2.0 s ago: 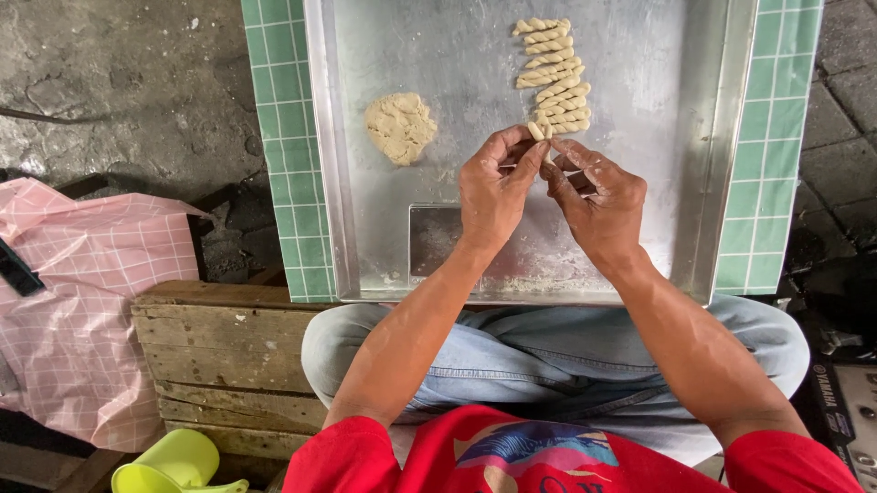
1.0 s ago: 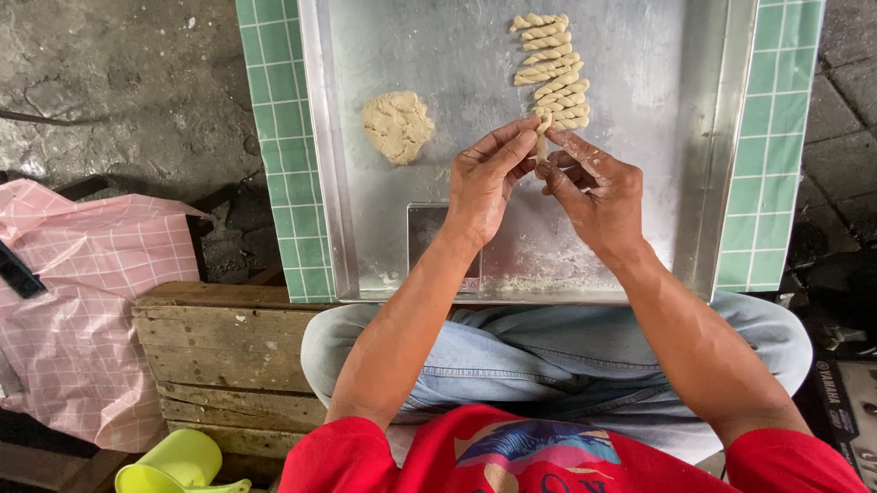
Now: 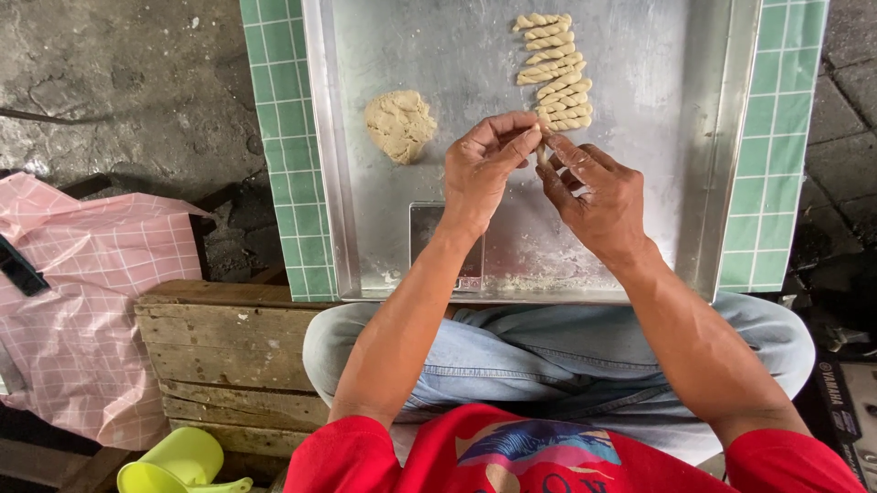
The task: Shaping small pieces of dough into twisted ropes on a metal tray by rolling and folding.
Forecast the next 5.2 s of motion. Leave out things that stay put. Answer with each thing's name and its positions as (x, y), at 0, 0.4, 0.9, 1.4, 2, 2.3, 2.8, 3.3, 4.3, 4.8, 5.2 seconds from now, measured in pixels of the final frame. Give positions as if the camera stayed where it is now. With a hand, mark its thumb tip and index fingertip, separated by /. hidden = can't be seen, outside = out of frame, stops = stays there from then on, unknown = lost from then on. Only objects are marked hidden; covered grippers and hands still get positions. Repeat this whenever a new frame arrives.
small twisted dough rope: (540, 142) (554, 136) (565, 138) (579, 130) (583, 128) stops
large lump of dough: (400, 125) (400, 125) (400, 125) (400, 125) (400, 125) (400, 125) (427, 114) (491, 153) (627, 237) (644, 203) (657, 178)
left hand: (536, 135)/(530, 120) (526, 135)/(525, 124) (541, 144)/(544, 139) (540, 156)/(553, 130) (520, 147)/(524, 116) (507, 132)/(490, 93) (431, 128)/(424, 87) (586, 232)/(578, 224) (597, 330)/(575, 294) (591, 317)/(573, 282) (580, 297)/(572, 267)
right hand: (545, 163)/(546, 131) (573, 146)/(579, 128) (593, 145)/(590, 133) (591, 146)/(597, 118) (532, 165)/(550, 112) (528, 149)/(554, 94) (579, 211)/(663, 183) (560, 288)/(582, 231) (613, 226)/(662, 181) (660, 147)/(696, 114) (640, 167)/(676, 154)

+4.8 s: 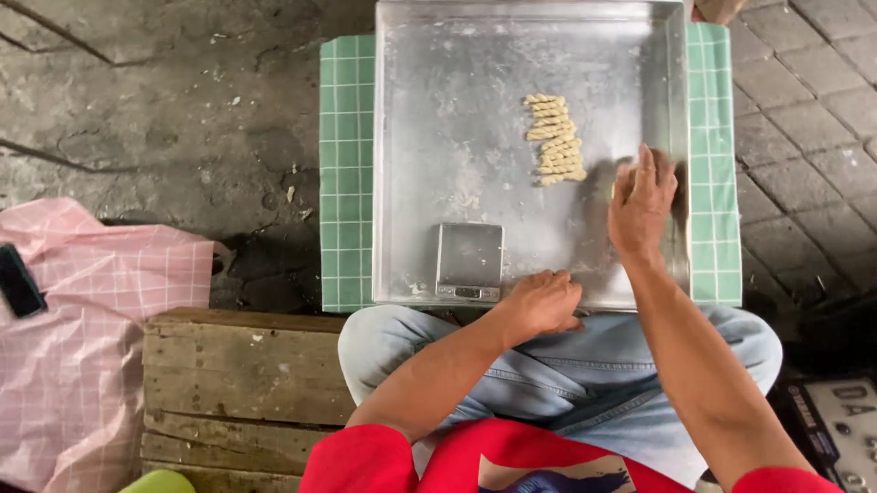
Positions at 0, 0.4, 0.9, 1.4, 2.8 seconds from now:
large lump of dough: (615, 212) (622, 197) (613, 222) (602, 216) (607, 228)
left hand: (580, 325)/(561, 297) (567, 313)/(558, 288) (566, 318)/(561, 296) (556, 312)/(554, 302) (617, 220)/(597, 221)
right hand: (622, 168)/(643, 143) (607, 194)/(631, 185) (611, 171)/(622, 209) (624, 207)/(620, 194) (615, 234)/(613, 205)

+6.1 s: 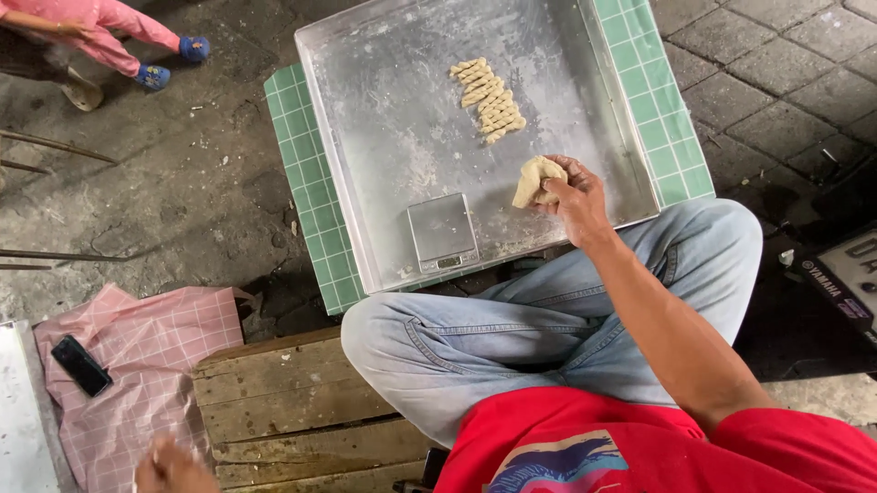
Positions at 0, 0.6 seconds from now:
left hand: (159, 447)/(175, 443) (564, 191)/(565, 144)
right hand: (549, 186)/(544, 159) (564, 165)/(546, 173)

